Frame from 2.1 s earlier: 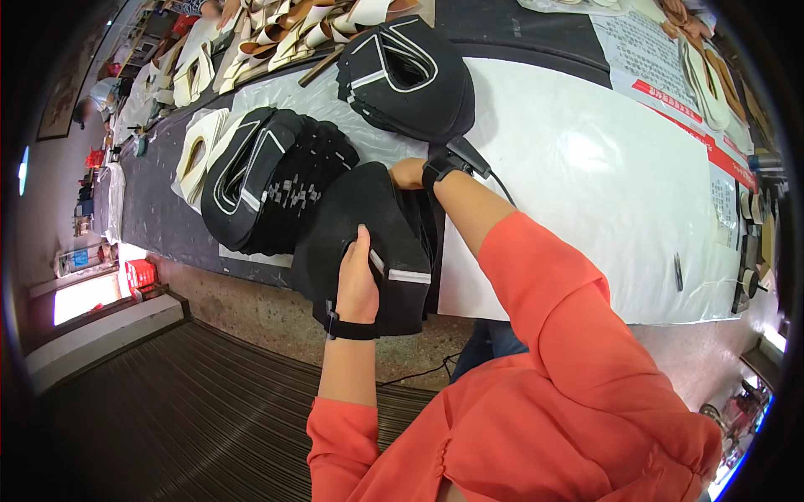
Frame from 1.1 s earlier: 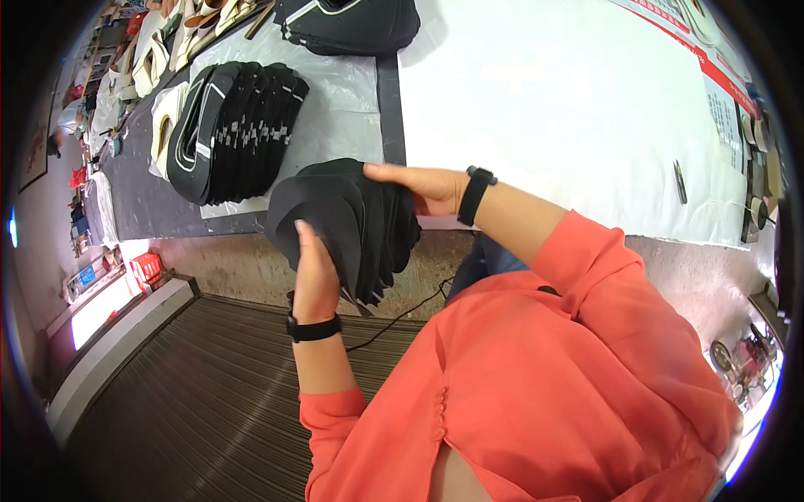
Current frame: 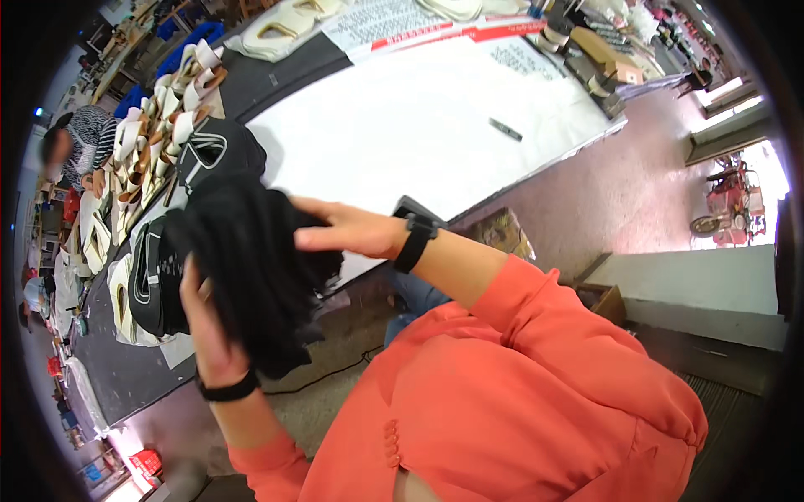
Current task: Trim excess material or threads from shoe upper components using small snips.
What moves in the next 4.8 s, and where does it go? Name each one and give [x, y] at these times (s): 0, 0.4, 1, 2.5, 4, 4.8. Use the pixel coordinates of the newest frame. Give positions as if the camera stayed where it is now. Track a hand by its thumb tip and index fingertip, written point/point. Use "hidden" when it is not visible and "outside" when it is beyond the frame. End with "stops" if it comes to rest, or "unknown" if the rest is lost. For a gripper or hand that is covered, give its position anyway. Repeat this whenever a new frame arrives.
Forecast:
stack of black shoe uppers: [251, 266] [327, 168] [323, 88] [452, 67] [445, 63] [445, 63]
left hand: [184, 265]/[222, 241] [272, 127]/[325, 125] [337, 51]/[344, 64] [372, 226]/[377, 221] [372, 386]/[362, 391] [325, 336]/[306, 338]
right hand: [290, 244]/[271, 205] [371, 134]/[345, 131] [363, 67]/[338, 77] [508, 54]/[506, 68] [501, 138]/[502, 133] [504, 148]/[496, 140]

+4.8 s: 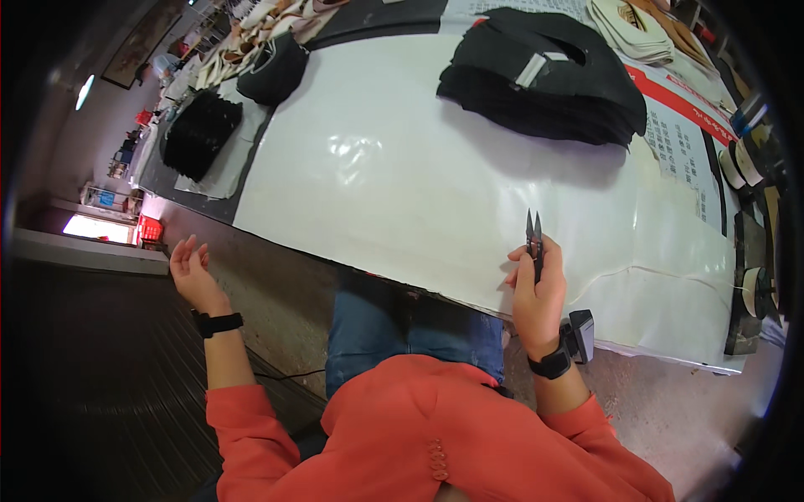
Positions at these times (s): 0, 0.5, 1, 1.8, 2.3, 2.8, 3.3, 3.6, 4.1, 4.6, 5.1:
small black thread snips: [535, 243] [520, 238] [529, 233] [546, 243] [540, 243] [566, 249] [512, 223] [508, 201] [618, 261] [613, 234] [382, 143]
single black U-shaped shoe upper: hidden hidden hidden [552, 36] [552, 27] [451, 253] [471, 267] [456, 261] [481, 272] [483, 279] [464, 291]
thin white tape strip: [641, 269] [641, 269] [641, 269] [641, 269] [641, 269] [641, 269] [641, 269] [628, 272] [606, 278] [619, 246] [371, 154]
left hand: [193, 254]/[184, 242] [184, 199]/[188, 184] [335, 166]/[331, 156] [553, 114]/[550, 84] [452, 12]/[465, 3] [400, 254]/[415, 246] [420, 269]/[437, 264] [399, 284]/[419, 279] [409, 281]/[426, 276] [410, 288]/[427, 281] [412, 290]/[427, 277]
right hand: [526, 259]/[528, 238] [511, 245]/[517, 233] [520, 236]/[527, 229] [538, 238]/[543, 242] [529, 236]/[532, 237] [557, 236]/[548, 233] [499, 247]/[513, 203] [478, 224]/[491, 205] [618, 277]/[620, 264] [623, 245]/[628, 244] [389, 167]/[396, 160]

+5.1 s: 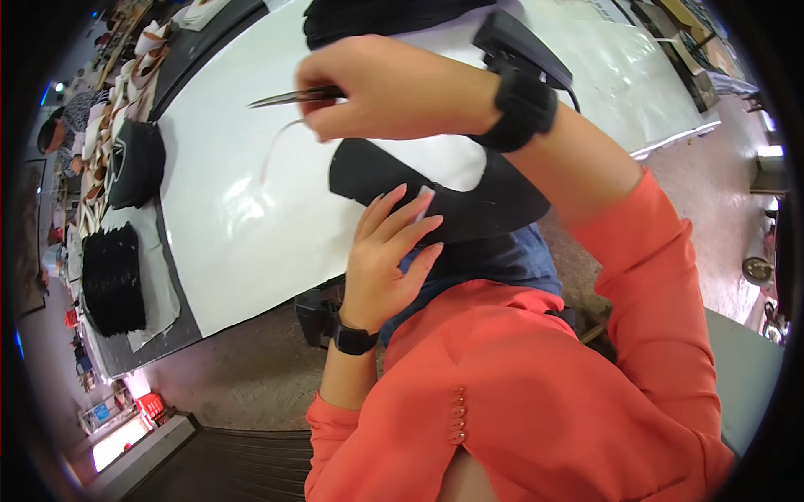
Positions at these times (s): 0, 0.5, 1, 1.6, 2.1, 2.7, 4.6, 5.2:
small black thread snips: [301, 95] [373, 119] [388, 133] [379, 133] [425, 48] [386, 102] [355, 162] [349, 142]
thin white tape strip: [291, 125] [350, 155] [368, 169] [360, 182] [400, 110] [380, 140] [370, 196] [370, 179]
left hand: [427, 245]/[434, 220] [372, 192]/[378, 169] [331, 184]/[341, 174] [334, 191]/[341, 192] [323, 206]/[325, 209] [407, 254]/[391, 217] [392, 248]/[377, 213] [373, 221]/[374, 202]
right hand: [323, 122]/[322, 117] [374, 150]/[389, 137] [395, 166]/[406, 159] [383, 175]/[396, 168] [426, 90]/[441, 83] [391, 122]/[404, 116] [378, 176]/[387, 169] [377, 150]/[381, 144]

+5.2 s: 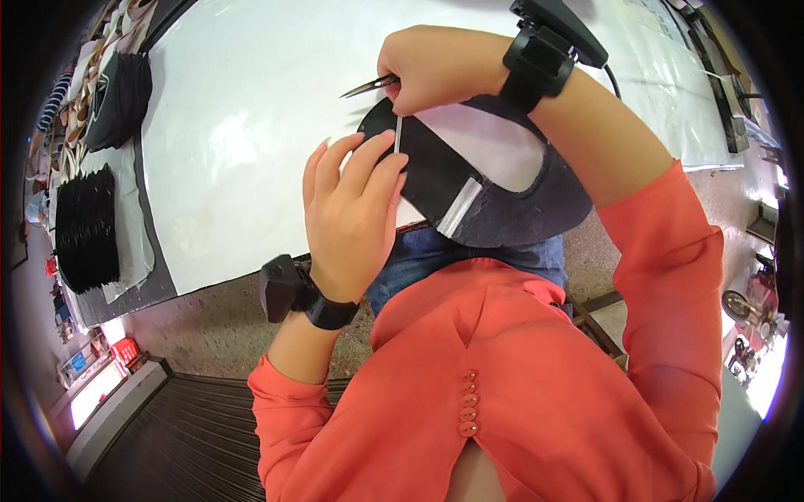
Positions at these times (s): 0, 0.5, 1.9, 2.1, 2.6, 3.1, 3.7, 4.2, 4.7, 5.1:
small black thread snips: [373, 85] [475, 108] [491, 195] [530, 175] [512, 149] [490, 118] [505, 129] [514, 127] [514, 126] [520, 120]
single black U-shaped shoe upper: [553, 188] [550, 192] [566, 121] [547, 101] [542, 95] [519, 74] [532, 86] [536, 87] [534, 85] [530, 82]
thin white tape strip: [398, 133] [410, 114] [443, 148] [451, 155] [469, 159] [461, 154] [432, 162] [467, 155] [475, 155] [476, 155]
left hand: [391, 181]/[396, 161] [383, 171]/[400, 150] [402, 190]/[412, 146] [411, 217]/[404, 170] [454, 209]/[465, 171] [457, 205]/[466, 169] [465, 204]/[477, 174] [481, 194]/[491, 176] [479, 188]/[504, 174] [487, 186]/[510, 173]
right hand: [407, 101]/[411, 94] [491, 107]/[474, 96] [517, 191]/[502, 170] [540, 185]/[522, 154] [509, 160]/[530, 162] [494, 145]/[504, 143] [504, 149]/[515, 144] [514, 149]/[524, 148] [523, 142]/[526, 134] [529, 137]/[539, 128]

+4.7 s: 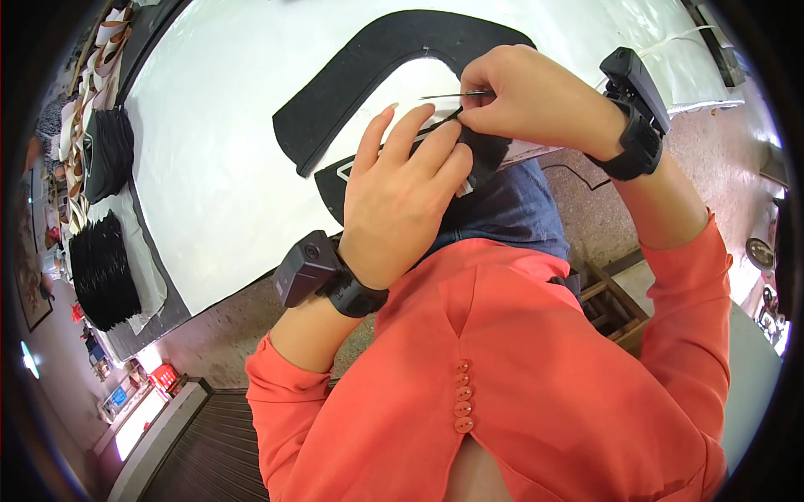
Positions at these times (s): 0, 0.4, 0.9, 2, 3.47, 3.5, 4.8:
small black thread snips: [465, 94] [472, 87] [469, 70] [475, 81] [468, 61] [467, 61] [475, 87]
single black U-shaped shoe upper: [465, 45] [461, 43] [449, 41] [495, 130] [497, 118] [499, 118] [477, 151]
thin white tape strip: [427, 134] [429, 134] [360, 162] [379, 112] [373, 108] [380, 112] [386, 83]
left hand: [438, 167]/[460, 148] [446, 163]/[466, 146] [458, 160]/[478, 132] [442, 170]/[459, 155] [458, 174]/[474, 146] [458, 184]/[474, 153] [454, 166]/[465, 146]
right hand: [476, 109]/[483, 100] [484, 102]/[496, 90] [483, 92]/[490, 89] [484, 104]/[495, 92] [482, 80]/[485, 72] [482, 80]/[485, 71] [485, 108]/[502, 95]

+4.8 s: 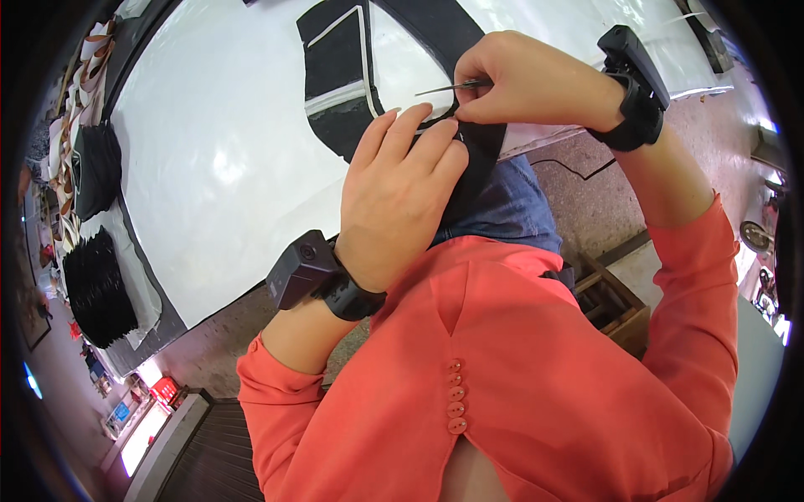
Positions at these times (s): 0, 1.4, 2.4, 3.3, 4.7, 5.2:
small black thread snips: [460, 85] [464, 84] [405, 99] [576, 4] [422, 109] [439, 100]
single black U-shaped shoe upper: [465, 151] [435, 156] [346, 138] [339, 139] [344, 161] [340, 164]
thin white tape strip: [369, 85] [366, 99] [360, 95] [485, 86] [342, 118] [342, 121]
left hand: [442, 167]/[452, 146] [431, 171]/[453, 151] [401, 178]/[425, 154] [389, 179]/[405, 160] [390, 197]/[418, 172] [394, 193]/[418, 172]
right hand: [471, 106]/[488, 93] [472, 108]/[483, 96] [435, 119]/[441, 112] [583, 20]/[587, 19] [459, 105]/[444, 95] [451, 119]/[459, 106]

